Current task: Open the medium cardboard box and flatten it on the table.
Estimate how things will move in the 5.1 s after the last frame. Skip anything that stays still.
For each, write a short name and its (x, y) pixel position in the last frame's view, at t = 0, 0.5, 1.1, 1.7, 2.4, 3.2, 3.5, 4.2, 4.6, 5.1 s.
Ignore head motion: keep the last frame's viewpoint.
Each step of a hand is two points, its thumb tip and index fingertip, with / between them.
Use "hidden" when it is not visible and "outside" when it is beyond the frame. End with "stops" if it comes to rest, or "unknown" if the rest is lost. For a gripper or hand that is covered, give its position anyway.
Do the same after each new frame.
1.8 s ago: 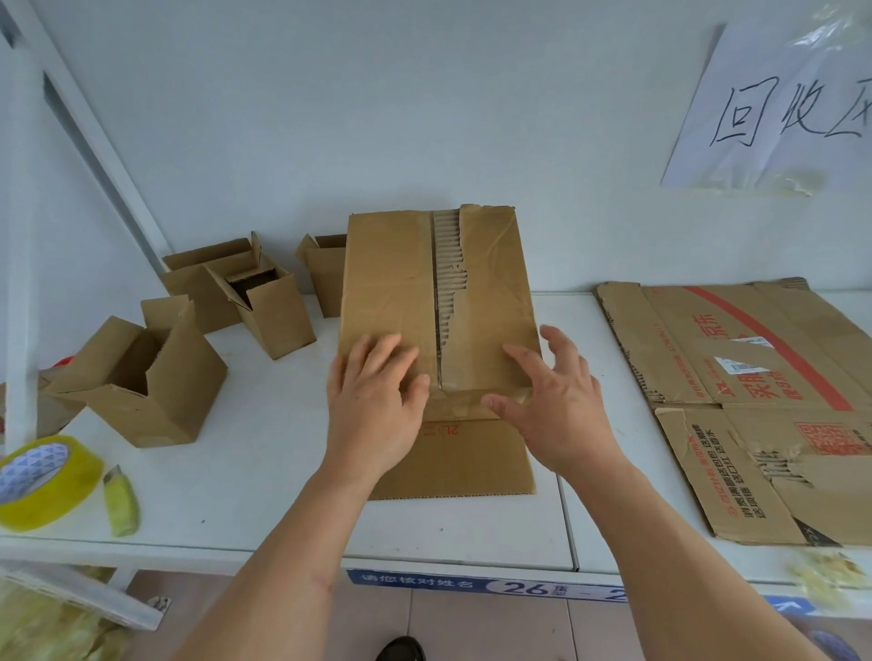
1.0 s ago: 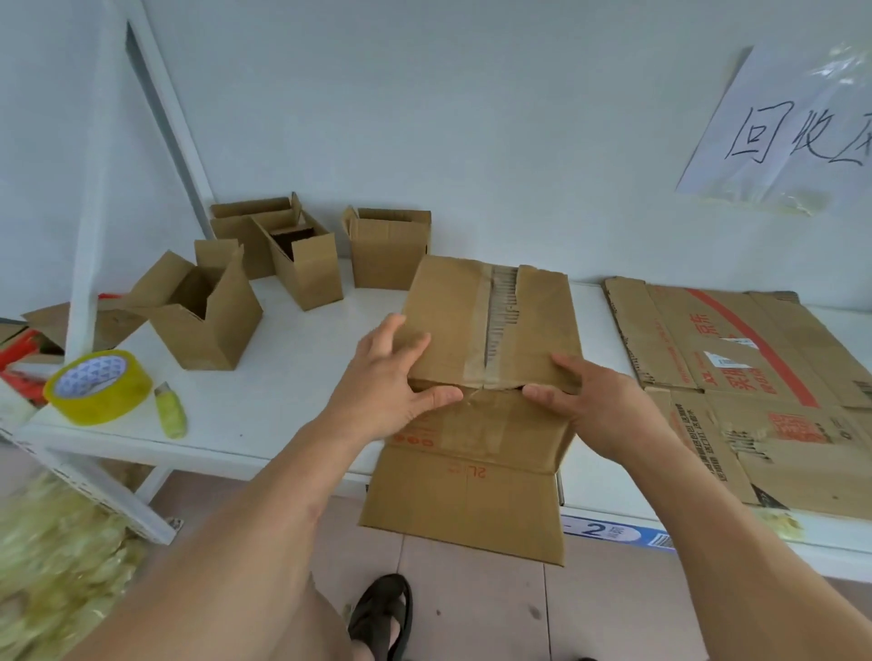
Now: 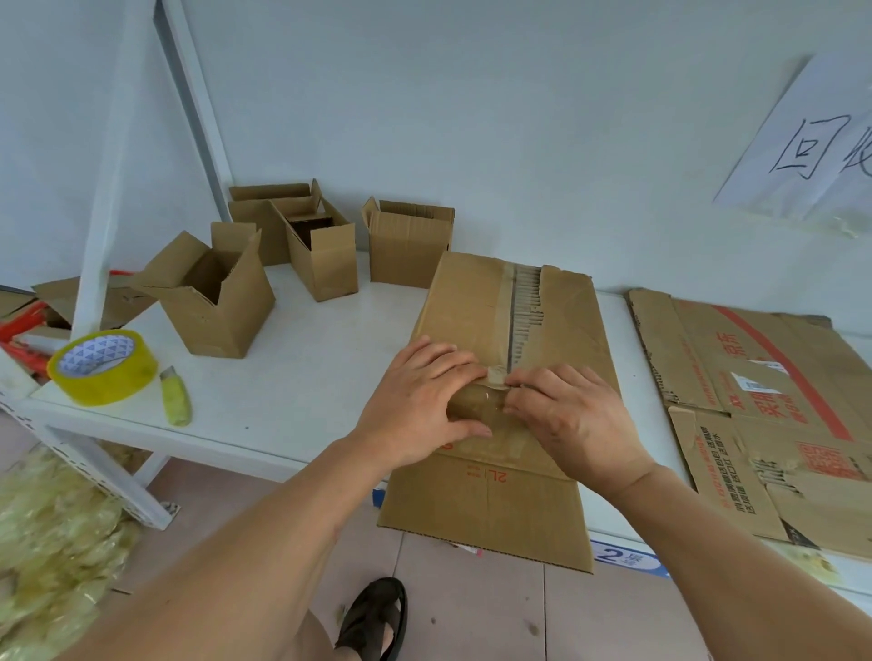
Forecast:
medium cardboard box: (501, 382) (510, 383) (501, 385) (491, 381) (483, 367) (501, 354) (497, 354) (490, 354) (485, 359) (485, 371)
strip of clear packing tape: (501, 341) (529, 335) (506, 340) (503, 343) (566, 320) (604, 347) (596, 354) (659, 363) (697, 407) (787, 585)
left hand: (496, 427)/(481, 367) (533, 396)/(516, 357) (491, 347)/(467, 389) (526, 426)/(481, 358) (528, 399)/(474, 345) (557, 400)/(518, 385) (587, 396)/(577, 361) (592, 418)/(583, 404) (622, 406)/(610, 384) (635, 401)/(620, 384)
right hand: (511, 394)/(512, 395) (556, 344)/(555, 346) (484, 348)/(502, 336) (481, 340)/(491, 346) (595, 318)/(599, 309) (623, 337)/(614, 333) (618, 318)/(590, 346) (658, 375)/(661, 369) (731, 433)/(732, 426) (798, 585)/(801, 582)

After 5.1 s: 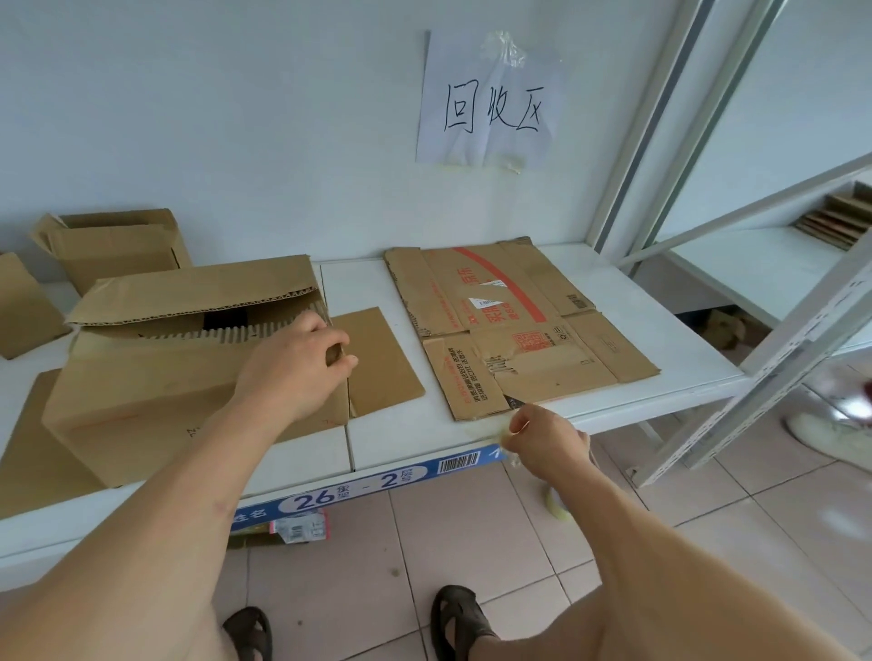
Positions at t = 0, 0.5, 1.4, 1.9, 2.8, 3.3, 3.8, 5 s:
strip of clear packing tape: (508, 439) (505, 438) (479, 492) (506, 452) (507, 447) (502, 449) (504, 443) (517, 462)
left hand: (355, 347)/(348, 336) (355, 347)/(347, 331) (360, 347)/(350, 329) (361, 346)/(350, 327) (359, 346)/(348, 327) (361, 345)/(349, 325) (361, 345)/(351, 327) (210, 340)/(122, 311)
right hand: (512, 436)/(514, 432) (506, 438)/(544, 427) (482, 509)/(481, 507) (521, 458)/(509, 449) (499, 451)/(512, 453) (499, 456)/(501, 455) (509, 438)/(512, 444) (333, 334)/(352, 319)

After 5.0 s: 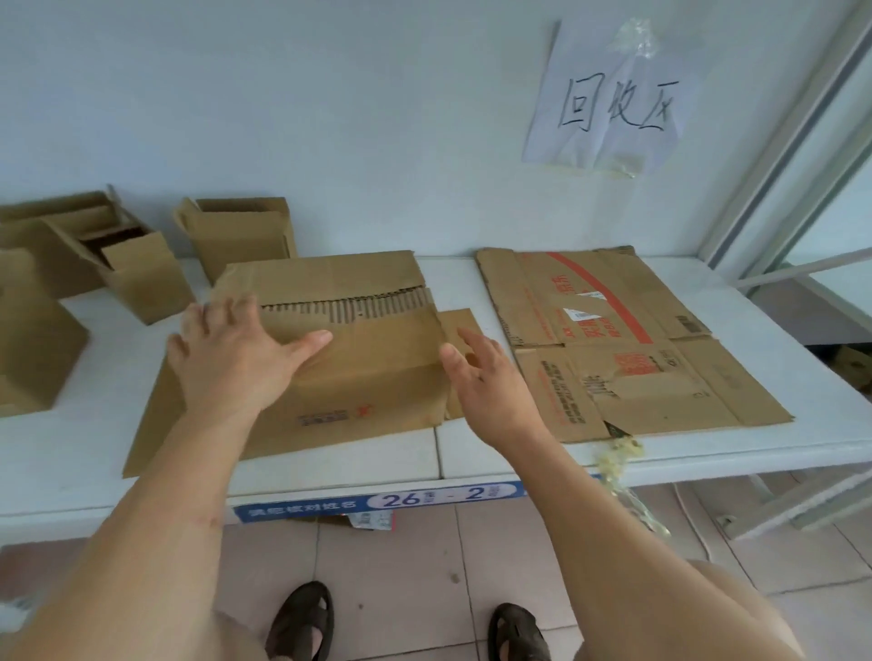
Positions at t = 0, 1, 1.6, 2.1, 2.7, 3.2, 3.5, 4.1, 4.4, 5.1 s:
medium cardboard box: (327, 354) (301, 377) (345, 355) (366, 362) (394, 333) (363, 341) (378, 352) (335, 373) (321, 378) (312, 418)
left hand: (326, 332)/(252, 295) (329, 320)/(431, 344) (357, 305)/(347, 290) (277, 310)/(276, 345) (330, 297)/(329, 307) (382, 334)/(446, 345) (323, 338)/(265, 278) (171, 284)/(208, 297) (182, 283)/(240, 306) (202, 363)/(191, 386)
right hand: (446, 340)/(460, 324) (361, 430)/(416, 336) (466, 376)/(442, 376) (505, 326)/(487, 334) (530, 266)/(518, 278) (479, 264)/(503, 284) (518, 318)/(505, 315) (403, 285)/(384, 259) (292, 340)/(312, 298) (288, 416)/(324, 378)

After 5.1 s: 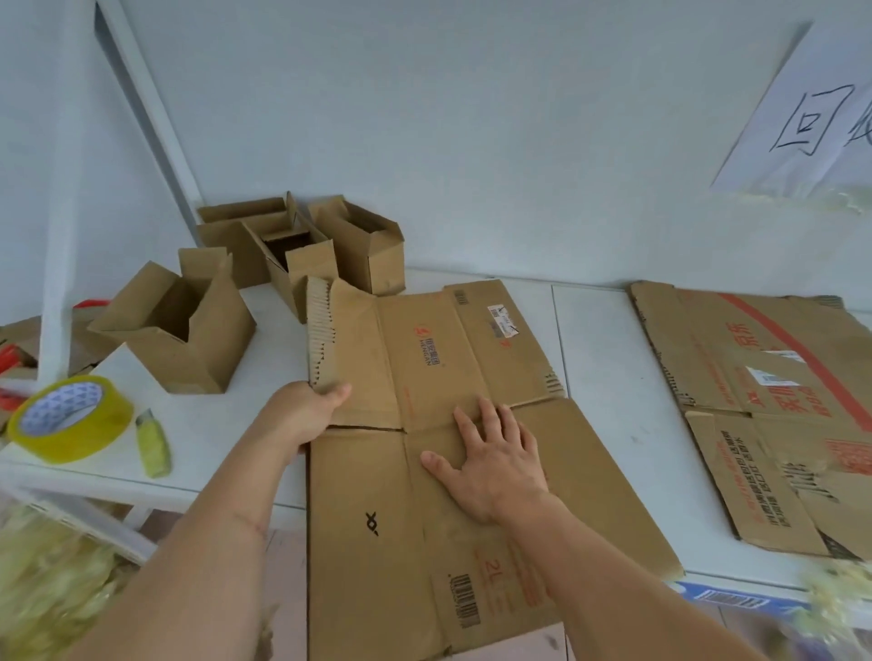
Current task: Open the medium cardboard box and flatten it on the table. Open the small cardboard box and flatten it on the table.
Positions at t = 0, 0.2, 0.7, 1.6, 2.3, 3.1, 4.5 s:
medium cardboard box: (450, 450) (461, 445) (490, 431) (687, 426) (861, 412) outside (747, 390)
small cardboard box: (298, 270) (298, 270) (298, 270) (298, 270) hidden hidden (327, 283)
left hand: (356, 376)/(338, 393) (375, 369)/(358, 365) (407, 365)/(377, 350) (513, 321)/(496, 329) (676, 343)/(653, 352) (684, 357)/(670, 355) (269, 272)/(315, 271)
right hand: (432, 447)/(462, 408) (454, 401)/(485, 369) (510, 394)/(549, 363) (772, 354)/(804, 359) outside (782, 368)/(795, 369) (315, 271)/(351, 256)

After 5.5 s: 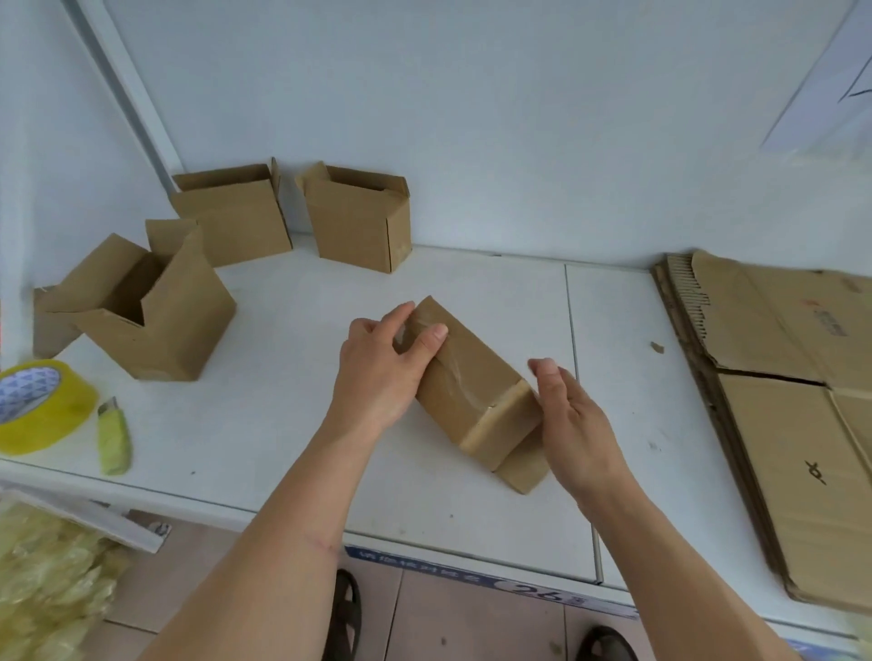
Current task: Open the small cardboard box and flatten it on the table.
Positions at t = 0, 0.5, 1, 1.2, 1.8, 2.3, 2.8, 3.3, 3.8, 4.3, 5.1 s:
small cardboard box: (473, 393) (494, 390) (489, 376) (507, 372) stops
left hand: (441, 321)/(413, 299) (467, 341)/(440, 348) (473, 343)/(458, 353) (489, 364)/(496, 350) (507, 429)/(478, 361) (516, 415)/(477, 365) (501, 415)/(479, 366) (502, 417)/(476, 367) (495, 416)/(477, 368) (507, 418)/(481, 370) (493, 413)/(484, 368)
right hand: (544, 359)/(516, 368) (555, 348)/(562, 339) (490, 394)/(519, 334) (503, 394)/(534, 332) (533, 362)/(528, 333) (532, 359)/(528, 333) (536, 376)/(521, 347) (539, 385)/(522, 355) stops

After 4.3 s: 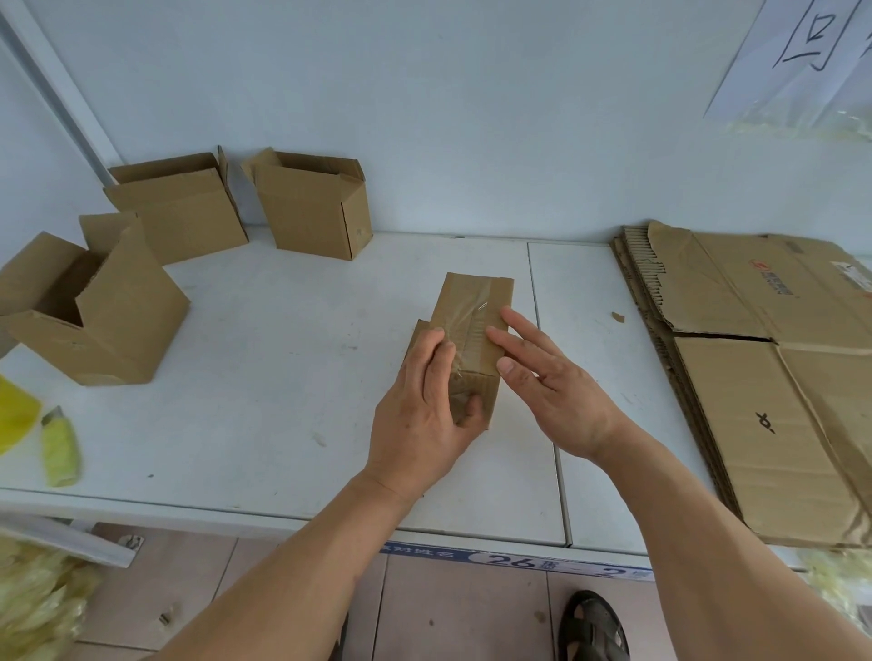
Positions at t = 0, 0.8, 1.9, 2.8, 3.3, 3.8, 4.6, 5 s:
small cardboard box: (467, 346) (467, 346) (452, 357) (486, 371) (491, 366) stops
left hand: (473, 393)/(444, 348) (459, 389)/(447, 345) (447, 348)/(453, 324) (445, 403)/(440, 379) (464, 405)/(464, 352) (491, 385)/(472, 368) (481, 383)/(471, 364) (484, 388)/(470, 363)
right hand: (499, 358)/(483, 331) (498, 359)/(482, 329) (511, 363)/(495, 334) (519, 354)/(523, 315) (512, 336)/(513, 310) stops

